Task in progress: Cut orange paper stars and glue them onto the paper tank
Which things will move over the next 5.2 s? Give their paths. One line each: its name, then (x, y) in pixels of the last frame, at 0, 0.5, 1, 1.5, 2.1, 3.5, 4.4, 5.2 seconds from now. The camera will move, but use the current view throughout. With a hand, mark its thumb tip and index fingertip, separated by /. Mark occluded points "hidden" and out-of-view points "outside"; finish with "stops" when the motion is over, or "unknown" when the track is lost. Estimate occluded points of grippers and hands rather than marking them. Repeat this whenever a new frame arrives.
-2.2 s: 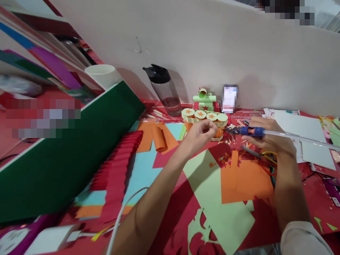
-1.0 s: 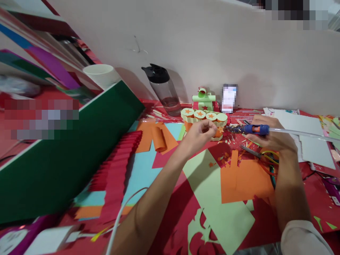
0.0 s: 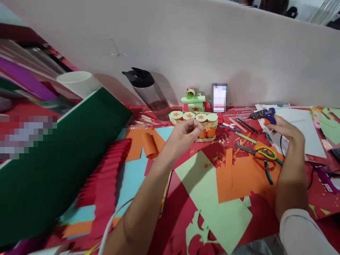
orange and green paper tank base: (198, 122) (198, 122) (198, 122) (197, 126) (201, 129) (199, 128) (206, 126) (207, 126)
small orange paper star: hidden hidden hidden hidden (197, 128) hidden (214, 124) (214, 124)
left hand: (204, 129)/(200, 132) (204, 129)/(200, 133) (201, 126)/(196, 131) (194, 125)/(189, 128) (194, 127)/(190, 132) (190, 138)/(186, 142) (201, 138)/(211, 128) (206, 142)/(213, 125)

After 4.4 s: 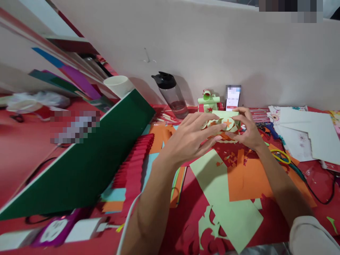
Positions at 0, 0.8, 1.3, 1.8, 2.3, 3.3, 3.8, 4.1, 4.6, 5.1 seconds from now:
orange and green paper tank base: (223, 125) (225, 125) (226, 124) (225, 124) (224, 124) (224, 122) (222, 134) (222, 133) (225, 129) (224, 131)
small orange paper star: (228, 124) (228, 124) (228, 124) (228, 124) (228, 124) (244, 115) (238, 117) (234, 118) (227, 121) hidden
left hand: (218, 136)/(227, 127) (222, 140)/(228, 124) (222, 141)/(230, 125) (221, 140)/(230, 126) (219, 138)/(224, 131) (183, 104)/(188, 110) (209, 119)/(208, 108) (207, 119)/(207, 112) (220, 137)/(218, 107) (218, 135)/(225, 124)
right hand: (225, 132)/(229, 121) (225, 134)/(227, 122) (226, 133)/(228, 122) (226, 133)/(229, 122) (226, 133)/(229, 122) (237, 128)/(242, 116) (236, 120)/(232, 114) (234, 124)/(232, 115) (228, 134)/(228, 119) (224, 140)/(219, 124)

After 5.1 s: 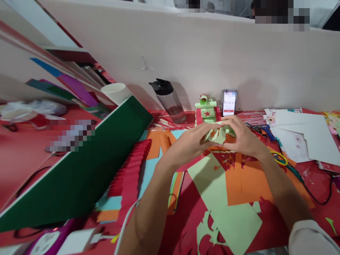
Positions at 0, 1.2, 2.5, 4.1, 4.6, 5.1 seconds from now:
orange and green paper tank base: (218, 136) (213, 129) (210, 131) (207, 130) stops
orange paper strip: (238, 171) (238, 171) (238, 171) (239, 170) (239, 147) (244, 147)
left hand: (214, 139)/(222, 128) (201, 140)/(199, 133) (199, 133)/(198, 117) (235, 162)/(237, 154) (232, 142)/(226, 144) unknown
right hand: (221, 143)/(216, 128) (232, 133)/(230, 126) (227, 131)/(223, 117) (244, 144)/(241, 144) (236, 147)/(233, 143) (241, 145)/(245, 145)

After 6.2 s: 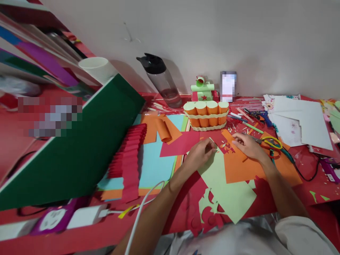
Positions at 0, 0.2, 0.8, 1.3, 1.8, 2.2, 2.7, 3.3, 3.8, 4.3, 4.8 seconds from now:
orange paper strip: (232, 142) (231, 143) (216, 147) (220, 149) (226, 147) (226, 147) (226, 147) (231, 146) (217, 150) (216, 150) (218, 150)
light green pen: (253, 127) (253, 127) (253, 127) (253, 127) (253, 127) (250, 127) (252, 124) (236, 137) (234, 149) (231, 152) (237, 147)
left hand: (214, 149)/(214, 149) (211, 148)/(211, 150) (203, 149)/(205, 151) (201, 149)/(206, 149) (203, 146)/(203, 149) (203, 144)/(204, 143) (219, 151)/(224, 148) (218, 152)/(216, 145) (220, 160)/(222, 161) (219, 160)/(221, 164) (217, 156)/(216, 154)
right hand: (232, 142)/(231, 141) (231, 143)/(230, 141) (226, 155)/(218, 155) (229, 153)/(221, 154) (238, 140)/(235, 141) (256, 129)/(254, 128) (259, 127)/(255, 124) (242, 129)/(243, 126) (218, 146)/(211, 145) (214, 152)/(208, 144) (226, 142)/(217, 142)

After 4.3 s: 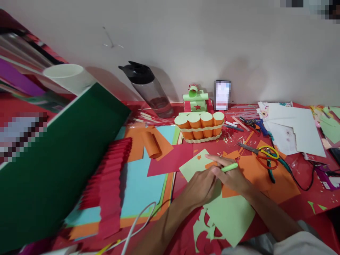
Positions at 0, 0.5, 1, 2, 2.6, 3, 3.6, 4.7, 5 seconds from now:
light green pen: (228, 168) (234, 163) (227, 160) (221, 161) (221, 163) stops
left hand: (215, 175)/(217, 179) (213, 171)/(212, 167) (210, 179)/(210, 174) (207, 172)/(204, 170) (207, 171)/(204, 170) (206, 171)/(205, 167) stops
right hand: (210, 169)/(203, 159) (222, 158)/(213, 156) (214, 159)/(210, 159) (211, 163)/(213, 163) (212, 163)/(215, 163) (212, 162)/(215, 163) (212, 165)/(215, 166) (211, 163)/(213, 164) (214, 164)/(218, 166)

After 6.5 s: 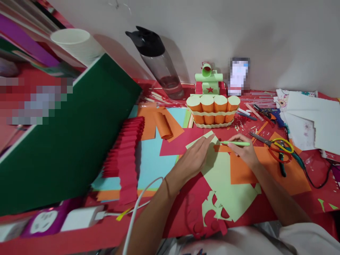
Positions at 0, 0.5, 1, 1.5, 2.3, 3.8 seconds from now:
orange paper strip: (223, 149) (224, 149) (225, 151) (231, 149) (228, 148) (251, 101)
light green pen: (235, 143) (234, 144) (230, 149) (241, 138) (233, 132) (233, 132)
left hand: (206, 150)/(214, 137) (211, 147)/(214, 146) (215, 152)/(220, 149) (211, 148)/(215, 143) (216, 149)/(215, 149) (237, 108)/(231, 107)
right hand: (227, 143)/(229, 143) (232, 143)/(231, 143) (225, 152)/(224, 149) (243, 142)/(236, 141) (234, 147)/(228, 144) unknown

